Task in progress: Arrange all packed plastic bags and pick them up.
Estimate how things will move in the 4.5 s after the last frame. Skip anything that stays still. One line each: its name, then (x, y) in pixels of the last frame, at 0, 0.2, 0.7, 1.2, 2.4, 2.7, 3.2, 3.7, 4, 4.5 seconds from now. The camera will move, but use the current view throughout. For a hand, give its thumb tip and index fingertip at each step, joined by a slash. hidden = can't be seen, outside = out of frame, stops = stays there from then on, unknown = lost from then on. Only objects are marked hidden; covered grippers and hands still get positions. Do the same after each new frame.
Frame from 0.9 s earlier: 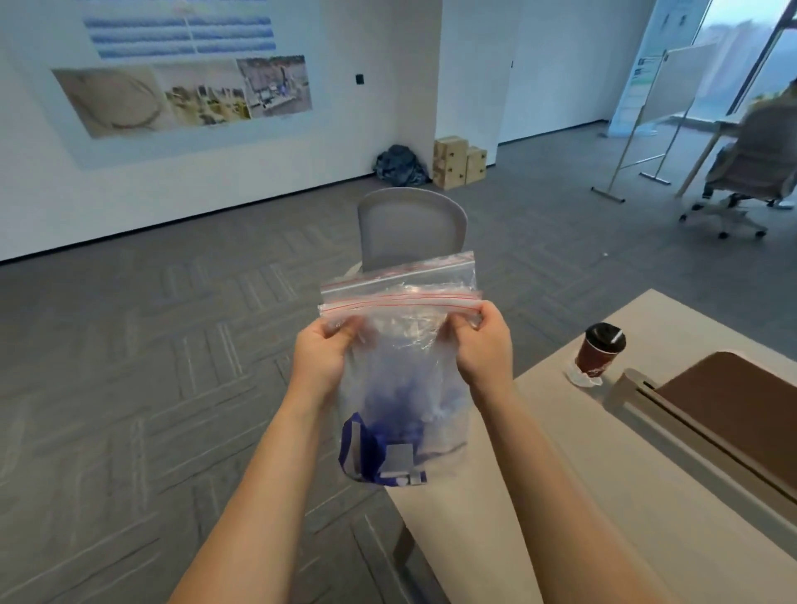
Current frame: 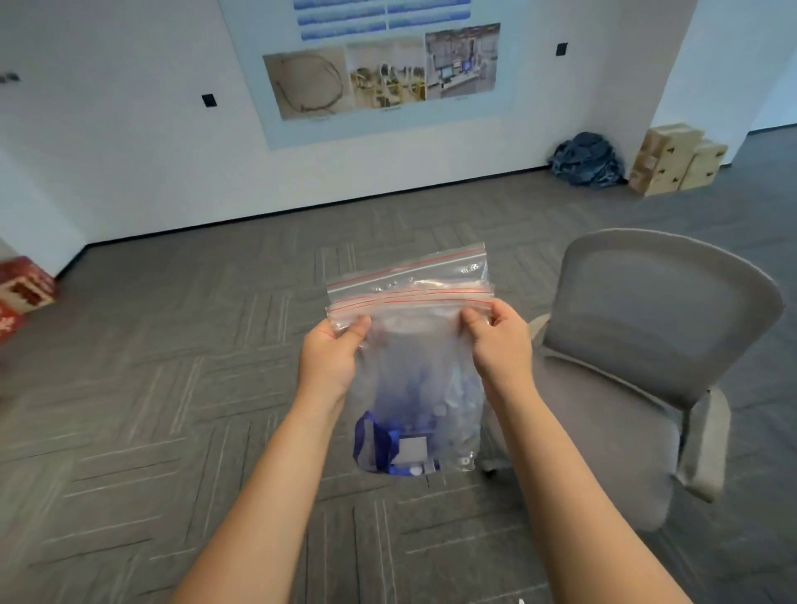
bunch of clear zip bags with blue lanyards: (412, 364) (406, 297) (413, 202) (458, 158) (656, 112) (741, 116) outside outside outside outside
left hand: (365, 318)/(371, 314) (363, 261)/(367, 256) (390, 171)/(393, 172) (448, 129)/(450, 131) (668, 87)/(664, 91) (760, 89)/(760, 95) outside outside outside outside
right hand: (466, 307)/(461, 299) (449, 250)/(446, 249) (449, 173)/(446, 171) (493, 134)/(489, 135) (694, 103)/(689, 109) (783, 110)/(775, 114) outside outside outside outside

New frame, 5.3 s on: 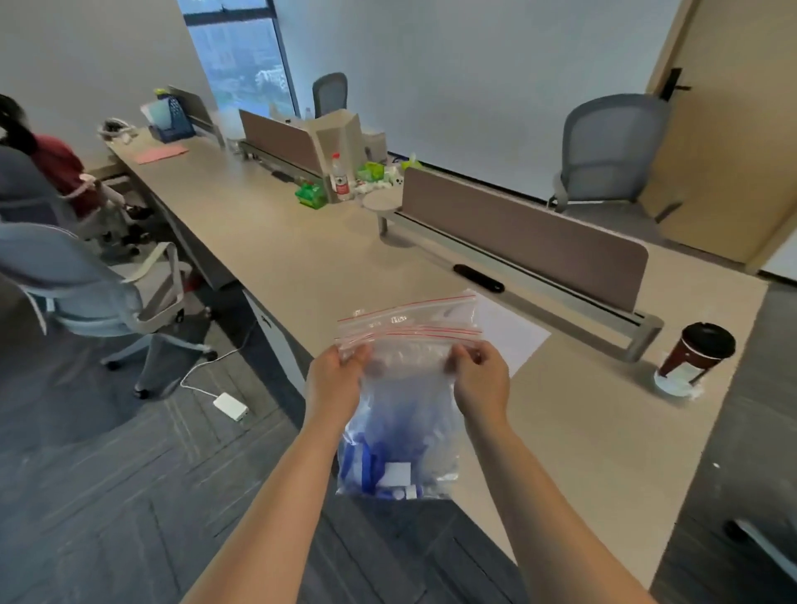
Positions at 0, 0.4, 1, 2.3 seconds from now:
bunch of clear zip bags with blue lanyards: (403, 399) (400, 330) (375, 327) (442, 350)
left hand: (364, 340)/(373, 352) (371, 281)/(379, 291) (376, 282)/(376, 285) (452, 304)/(448, 303)
right hand: (461, 346)/(453, 349) (453, 296)/(445, 297) (430, 315)/(425, 314) (494, 332)/(495, 341)

